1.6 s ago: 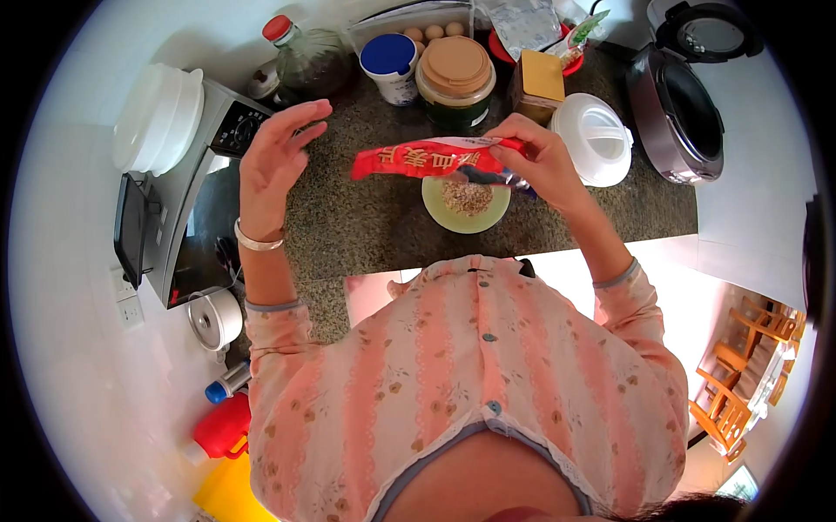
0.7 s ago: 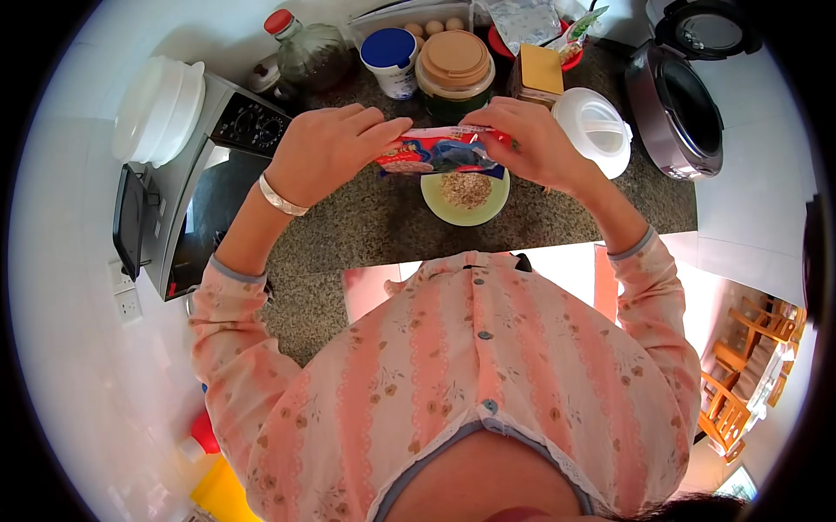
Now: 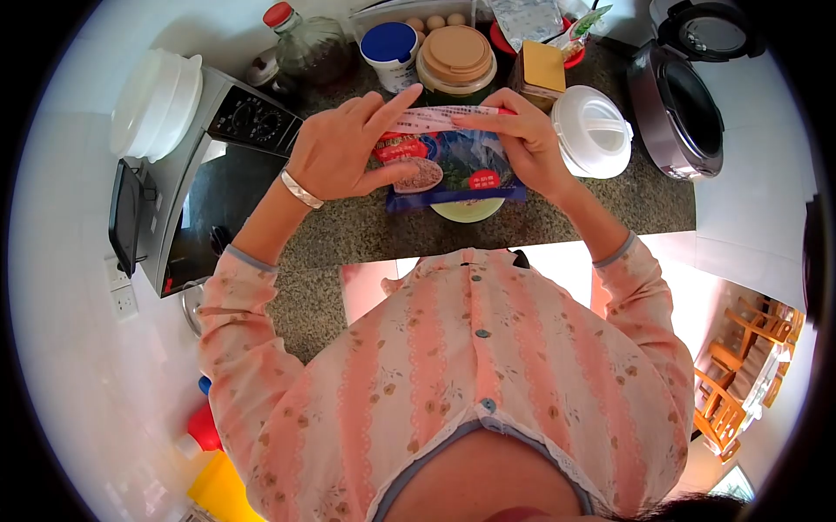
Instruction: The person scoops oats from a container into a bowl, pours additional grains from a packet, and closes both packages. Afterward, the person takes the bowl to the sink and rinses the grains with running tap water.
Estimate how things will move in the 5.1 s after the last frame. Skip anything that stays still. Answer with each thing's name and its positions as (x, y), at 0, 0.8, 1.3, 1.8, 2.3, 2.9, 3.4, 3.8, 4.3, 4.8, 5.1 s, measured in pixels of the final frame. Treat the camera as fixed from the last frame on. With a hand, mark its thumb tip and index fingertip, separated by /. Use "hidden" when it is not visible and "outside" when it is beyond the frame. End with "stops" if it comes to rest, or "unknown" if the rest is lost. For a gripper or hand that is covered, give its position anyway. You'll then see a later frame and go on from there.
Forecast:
red and blue oat packet: (448, 158) (349, 144) (372, 169) (424, 173) (436, 181) (439, 175) (434, 160) outside (523, 16) stops
brown wooden clip: hidden (550, 177) (548, 182) (477, 147) (449, 154) (452, 155) (434, 142) outside outside outside hidden
light green bowl: (468, 205) (468, 205) (468, 205) (468, 205) (468, 205) (468, 205) (468, 205) (468, 205) (460, 172) (440, 174) (434, 268)
left hand: (397, 137)/(423, 95) (326, 150)/(327, 142) (340, 172)/(344, 163) (386, 171)/(388, 162) (403, 174)/(402, 167) (411, 169)/(409, 164) (407, 156)/(412, 142) (337, 149)/(339, 132) (435, 198)/(425, 189) (416, 208)/(409, 191) (423, 293)/(403, 275)
right hand: (502, 133)/(463, 123) (547, 194)/(548, 192) (544, 184)/(553, 189) (484, 148)/(489, 127) (463, 153)/(455, 143) (464, 159)/(461, 144) (467, 163)/(460, 140) outside outside (546, 197)/(537, 185) (498, 192)/(475, 202)

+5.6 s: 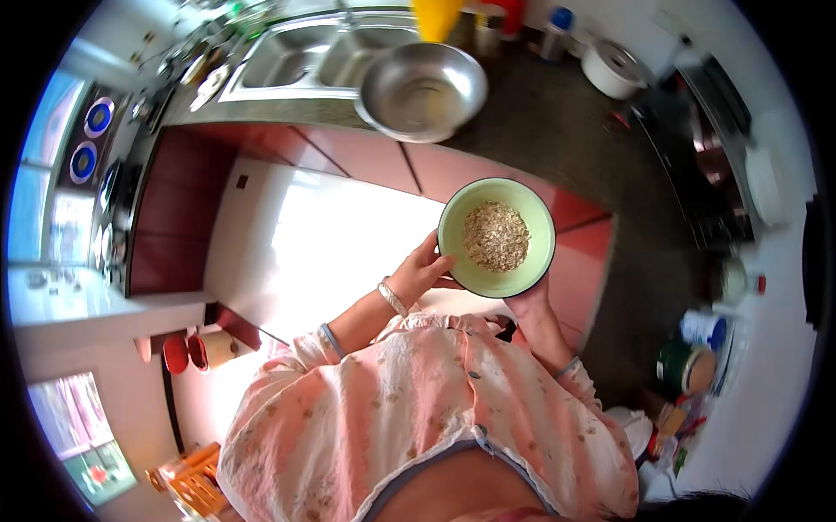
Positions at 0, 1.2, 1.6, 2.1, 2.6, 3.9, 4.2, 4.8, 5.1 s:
light green bowl: (496, 238) (225, 107) (247, 58) (265, 28) (274, 24) (273, 28) (277, 29) (276, 28) (271, 31)
left hand: (457, 256)/(456, 228) (214, 130)/(218, 125) (238, 77)/(243, 73) (259, 44)/(265, 41) (268, 41)/(275, 37) (266, 45)/(271, 41) (268, 45)/(274, 41) (268, 45)/(274, 40) (264, 49)/(268, 44)
right hand: (533, 243)/(510, 229) (284, 74)/(281, 81) (321, 26)/(323, 31) (352, 4)/(366, 7) (365, 3)/(368, 13) (358, 6)/(368, 14) (339, 28)/(345, 34) (329, 39)/(330, 45) (323, 43)/(323, 50)

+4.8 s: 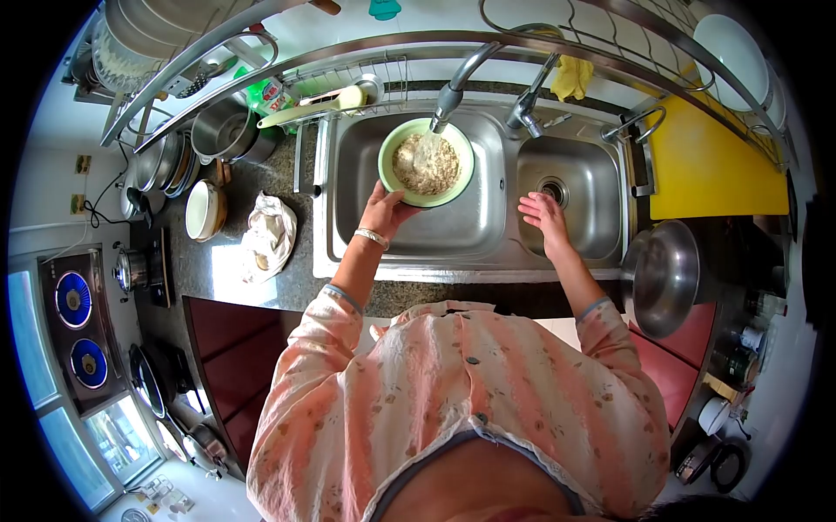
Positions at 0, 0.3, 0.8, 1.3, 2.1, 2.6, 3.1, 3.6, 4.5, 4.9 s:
light green bowl: (426, 162) (402, 161) (403, 170) (416, 181) (424, 151) (403, 162) (405, 162) (418, 169) (423, 211) (422, 224)
left hand: (402, 191)/(400, 170) (386, 193)/(381, 174) (385, 200)/(382, 183) (394, 211)/(392, 192) (403, 181)/(399, 160) (386, 193)/(380, 174) (390, 195)/(383, 175) (398, 199)/(394, 180) (396, 246)/(390, 219) (394, 261)/(389, 232)
right hand: (539, 194)/(529, 195) (530, 201)/(520, 203) (522, 213)/(513, 215) (522, 215)/(512, 217) (519, 216)/(510, 219) (551, 138)/(569, 129) (543, 120)/(557, 114) (534, 118)/(561, 109) (521, 226)/(513, 221) (512, 238)/(505, 235)

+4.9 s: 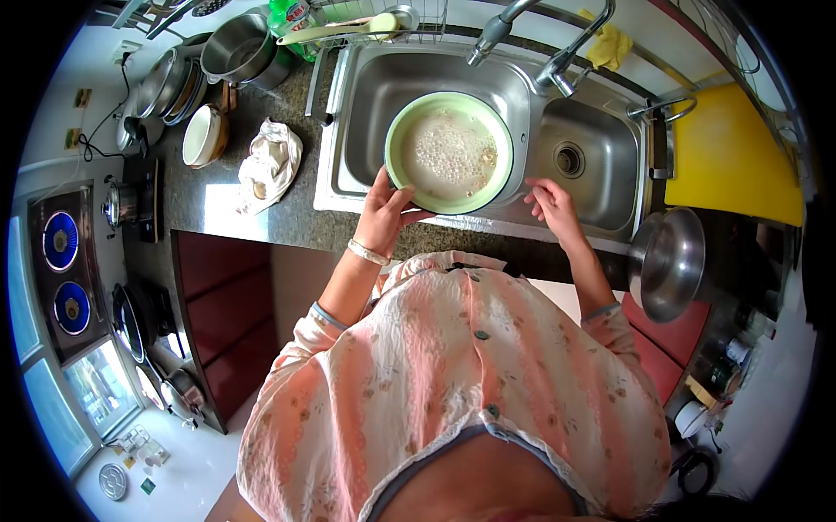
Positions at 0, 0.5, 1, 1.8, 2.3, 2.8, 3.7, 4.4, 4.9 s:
light green bowl: (448, 153) (442, 160) (439, 166) (444, 170) (441, 169) (445, 168) hidden hidden (446, 167)
left hand: (412, 188)/(409, 158) (406, 196)/(403, 167) (403, 203)/(400, 176) (411, 205)/(408, 178) stops
right hand: (534, 188)/(527, 184) (554, 174)/(551, 163) (493, 190)/(495, 168) (449, 152)/(434, 145) (483, 169)/(478, 164) (465, 152)/(463, 146) (509, 144)/(495, 123) (510, 147)/(495, 126) (500, 153)/(486, 134)

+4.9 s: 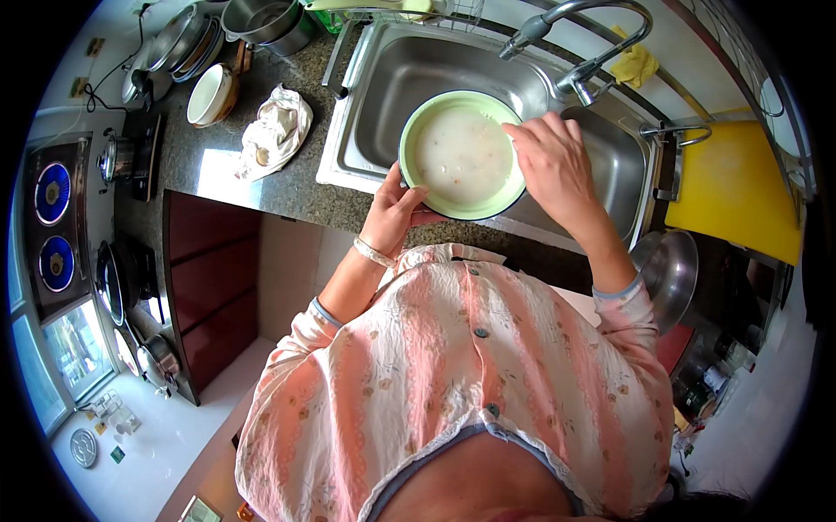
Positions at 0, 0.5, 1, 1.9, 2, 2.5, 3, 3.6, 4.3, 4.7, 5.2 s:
light green bowl: (465, 154) (468, 158) (464, 157) (462, 153) (459, 151) (447, 136) (434, 111) (429, 101) (421, 99) (419, 96) (415, 87)
left hand: (425, 183)/(425, 159) (429, 186)/(427, 158) (426, 183)/(425, 159) (424, 180)/(422, 156) (423, 180)/(421, 154) (414, 168)/(410, 145) (404, 142)/(401, 121) (401, 132)/(396, 113) (395, 130)/(389, 109) (394, 127)/(388, 106) (390, 119)/(382, 97)
right hand: (524, 148)/(514, 127) (473, 150)/(455, 136) (520, 154)/(510, 146) (540, 143)/(539, 138) (544, 145)/(543, 139) (547, 153)/(540, 146) (546, 161)/(538, 155) (538, 165)/(531, 160) stops

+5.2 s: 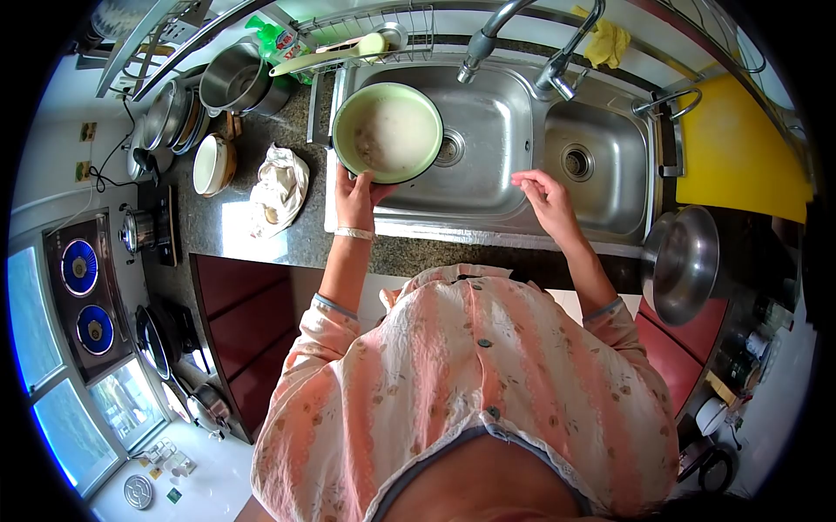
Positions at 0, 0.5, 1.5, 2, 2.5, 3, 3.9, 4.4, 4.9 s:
left hand: (370, 169)/(359, 148) (366, 164)/(358, 148) (368, 156)/(360, 138) stops

